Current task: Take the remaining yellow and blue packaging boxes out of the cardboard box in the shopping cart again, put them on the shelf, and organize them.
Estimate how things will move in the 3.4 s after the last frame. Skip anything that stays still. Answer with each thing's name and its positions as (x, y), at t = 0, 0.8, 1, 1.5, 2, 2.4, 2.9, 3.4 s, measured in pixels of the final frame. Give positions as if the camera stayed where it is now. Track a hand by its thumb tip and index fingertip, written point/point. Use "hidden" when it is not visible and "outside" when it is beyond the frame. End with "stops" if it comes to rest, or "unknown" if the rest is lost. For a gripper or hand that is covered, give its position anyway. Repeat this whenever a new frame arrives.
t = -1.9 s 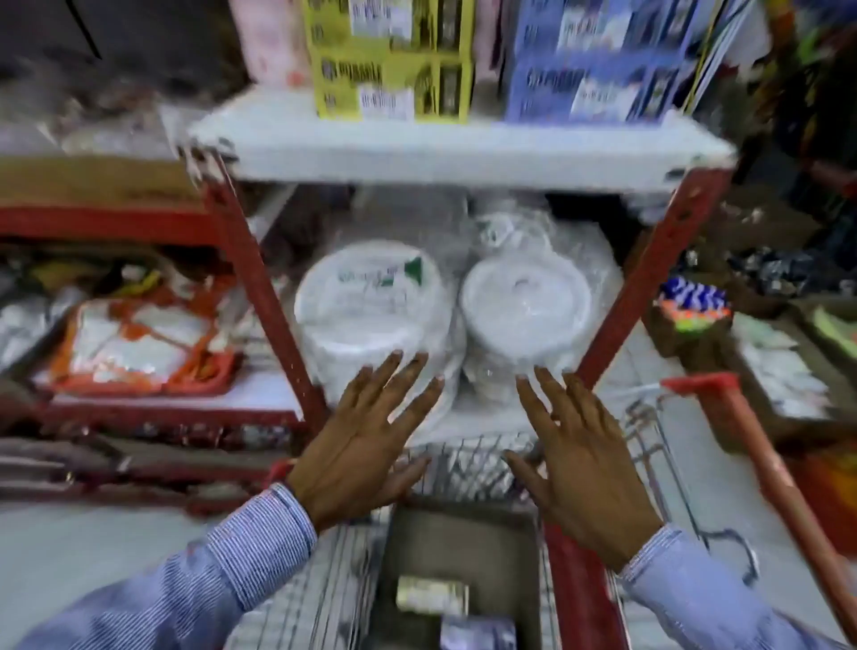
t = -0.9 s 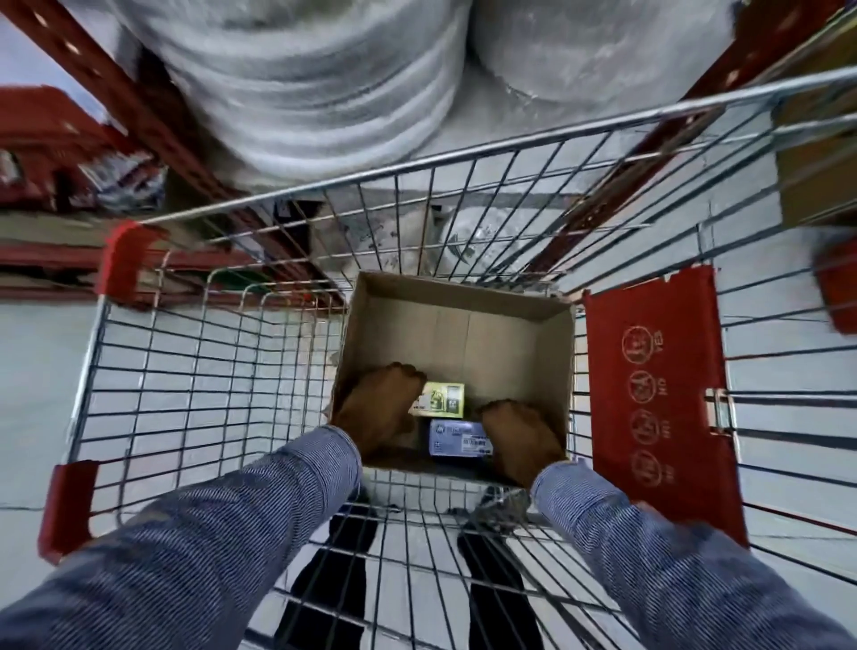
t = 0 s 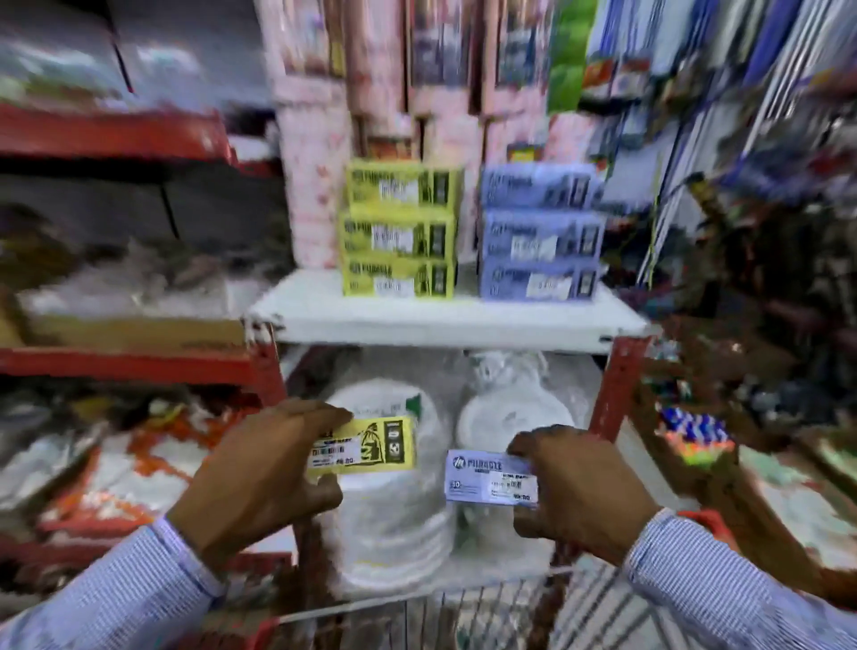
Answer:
yellow packaging box: (359, 446) (391, 166) (395, 178) (400, 190) (380, 191) (381, 194) (391, 195) (391, 195)
blue packaging box: (498, 480) (556, 158) (552, 175) (538, 180) (547, 181) (547, 181) (559, 185) (563, 193)
left hand: (334, 496)/(346, 424) (392, 204)/(393, 144) (388, 199)/(403, 151) (386, 204)/(409, 156) (365, 235)/(358, 169) (365, 237)/(357, 174) (516, 227)/(523, 152) (542, 229)/(543, 159)
right hand: (517, 522)/(520, 469) (559, 195)/(566, 142) (559, 206)/(561, 155) (525, 221)/(534, 164) (397, 232)/(396, 161) (399, 232)/(399, 165) (579, 208)/(614, 145) (579, 210)/(606, 148)

